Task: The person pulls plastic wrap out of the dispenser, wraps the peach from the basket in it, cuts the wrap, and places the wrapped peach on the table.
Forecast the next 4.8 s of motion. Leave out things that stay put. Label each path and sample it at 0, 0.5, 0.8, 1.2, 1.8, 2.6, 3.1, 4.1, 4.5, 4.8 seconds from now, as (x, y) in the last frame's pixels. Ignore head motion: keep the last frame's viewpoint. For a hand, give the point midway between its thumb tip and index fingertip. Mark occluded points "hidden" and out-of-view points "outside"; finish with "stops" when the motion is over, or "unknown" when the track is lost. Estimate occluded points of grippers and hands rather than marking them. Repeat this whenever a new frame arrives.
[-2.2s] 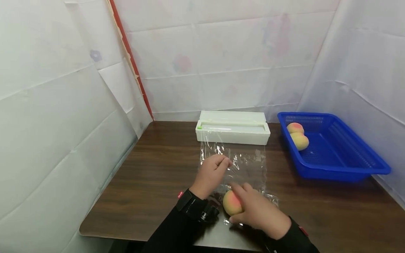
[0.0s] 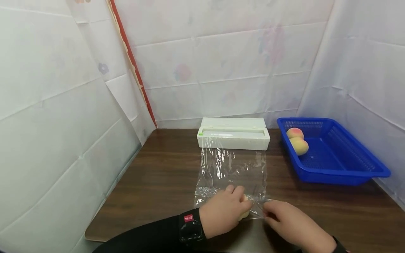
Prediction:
yellow-pink peach: (244, 205) (240, 204) (240, 200) (238, 192) (234, 189) (232, 188) (235, 188) (236, 176) (235, 173) (233, 172)
clear plastic wrap sheet: (232, 179) (232, 178) (234, 175) (239, 172) (239, 172) (237, 168) (233, 162) stops
left hand: (240, 212) (236, 207) (238, 203) (235, 192) (231, 186) (229, 179) (231, 185) (229, 177) (226, 175) (227, 172)
right hand: (261, 222) (264, 217) (260, 203) (232, 222) (228, 200) (229, 188) (230, 181) (228, 171) (232, 161) (229, 174)

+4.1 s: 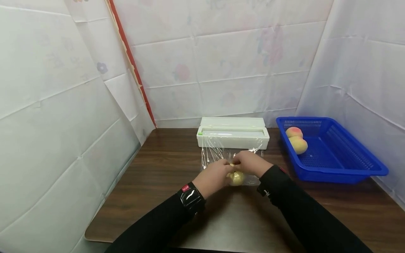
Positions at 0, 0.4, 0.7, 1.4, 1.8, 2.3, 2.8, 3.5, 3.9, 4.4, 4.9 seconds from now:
yellow-pink peach: (236, 176) (235, 173) (233, 171) (236, 169) (236, 165) (237, 162) (237, 160) (232, 156) (232, 154) (232, 152) (234, 150)
clear plastic wrap sheet: (233, 160) (233, 160) (235, 159) (237, 159) (236, 157) (237, 157) (239, 158) (233, 151) (232, 149) (232, 147) (233, 145)
left hand: (229, 177) (226, 174) (227, 172) (229, 162) (223, 161) (229, 163) (231, 165) (228, 155) (228, 149) (227, 147) (226, 151)
right hand: (228, 170) (232, 160) (229, 173) (232, 165) (228, 159) (230, 154) (231, 153) (230, 157) (232, 154) (232, 153) (230, 150)

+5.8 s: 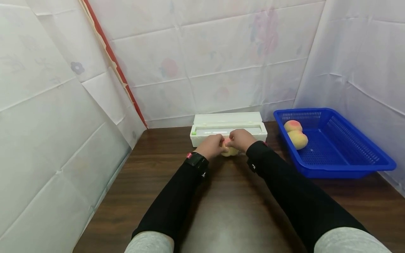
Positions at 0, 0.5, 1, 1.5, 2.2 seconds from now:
clear plastic wrap sheet: (229, 145) (226, 149) (222, 149) (203, 151) (203, 151)
left hand: (221, 149) (215, 142) (191, 133) (191, 136) (189, 138)
right hand: (224, 144) (225, 150) (225, 146) (208, 137) (187, 138)

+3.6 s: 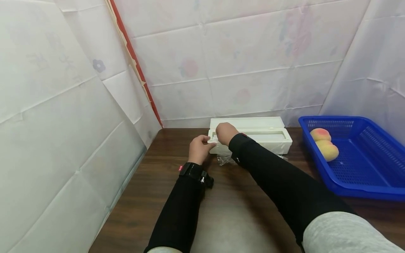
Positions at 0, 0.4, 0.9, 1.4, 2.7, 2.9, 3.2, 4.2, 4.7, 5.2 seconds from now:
right hand: (215, 137) (217, 137) (219, 138) (222, 137) (232, 135) (233, 135) (236, 135) (244, 136) (245, 137) (249, 137)

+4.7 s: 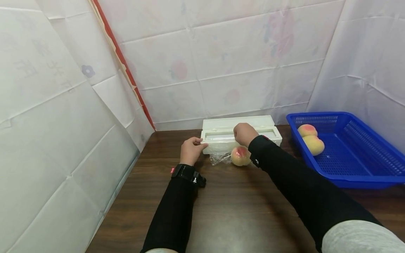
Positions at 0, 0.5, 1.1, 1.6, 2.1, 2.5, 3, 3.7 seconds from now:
right hand: (236, 136) (240, 136) (246, 135) (250, 136) (252, 137) (254, 139) (259, 139) (274, 137)

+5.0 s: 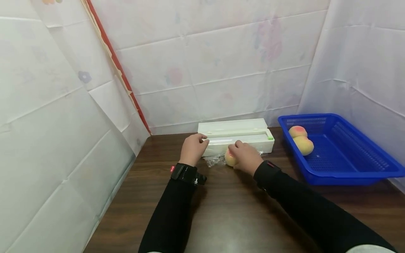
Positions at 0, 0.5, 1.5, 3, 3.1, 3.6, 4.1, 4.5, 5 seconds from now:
yellow-pink peach: (232, 157) (234, 167) (250, 197) (243, 184) (242, 182) (243, 173) (236, 161) (238, 139) (240, 143)
clear plastic wrap sheet: (227, 158) (228, 165) (249, 198) (244, 185) (243, 183) (251, 174) (242, 155) (242, 136) (242, 137)
left hand: (202, 139) (213, 156) (242, 206) (235, 182) (234, 178) (240, 172) (234, 162) (235, 138) (239, 142)
right hand: (227, 158) (230, 168) (236, 197) (240, 173) (242, 171) (247, 169) (251, 144) (237, 130) (239, 131)

